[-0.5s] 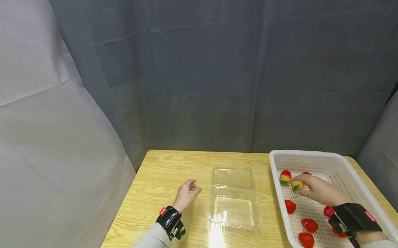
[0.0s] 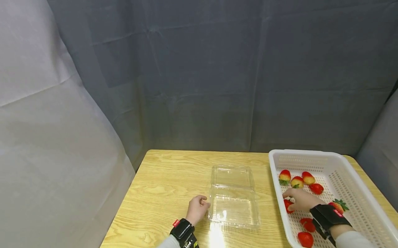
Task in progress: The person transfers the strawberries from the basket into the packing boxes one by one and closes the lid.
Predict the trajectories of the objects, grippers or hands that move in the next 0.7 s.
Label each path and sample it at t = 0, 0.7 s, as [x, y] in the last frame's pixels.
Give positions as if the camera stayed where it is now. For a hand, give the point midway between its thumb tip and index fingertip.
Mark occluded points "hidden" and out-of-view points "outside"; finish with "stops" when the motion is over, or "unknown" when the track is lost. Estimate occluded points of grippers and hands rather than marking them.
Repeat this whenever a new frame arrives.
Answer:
small red strawberry: [289, 206] [281, 171]
right hand: [289, 201] [283, 175]

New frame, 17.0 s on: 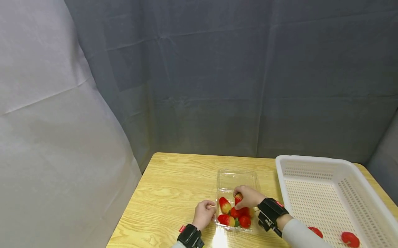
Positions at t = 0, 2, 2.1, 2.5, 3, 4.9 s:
large leafy red strawberry: [239, 200] [248, 209] stops
small red strawberry: [350, 240] hidden [327, 205] [256, 177] [231, 207] [233, 211]

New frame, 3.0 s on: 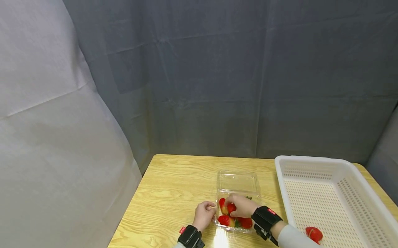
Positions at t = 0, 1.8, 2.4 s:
small red strawberry: [315, 234] [313, 227] [252, 183]
right hand: [234, 209] [310, 223] [251, 184]

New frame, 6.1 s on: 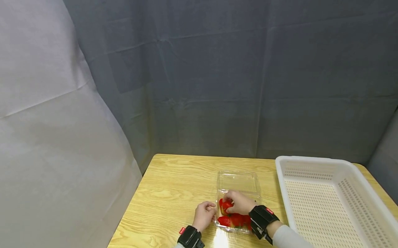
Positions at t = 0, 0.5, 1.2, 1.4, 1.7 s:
right hand: [230, 204] [236, 183] [257, 178] [260, 173] unknown

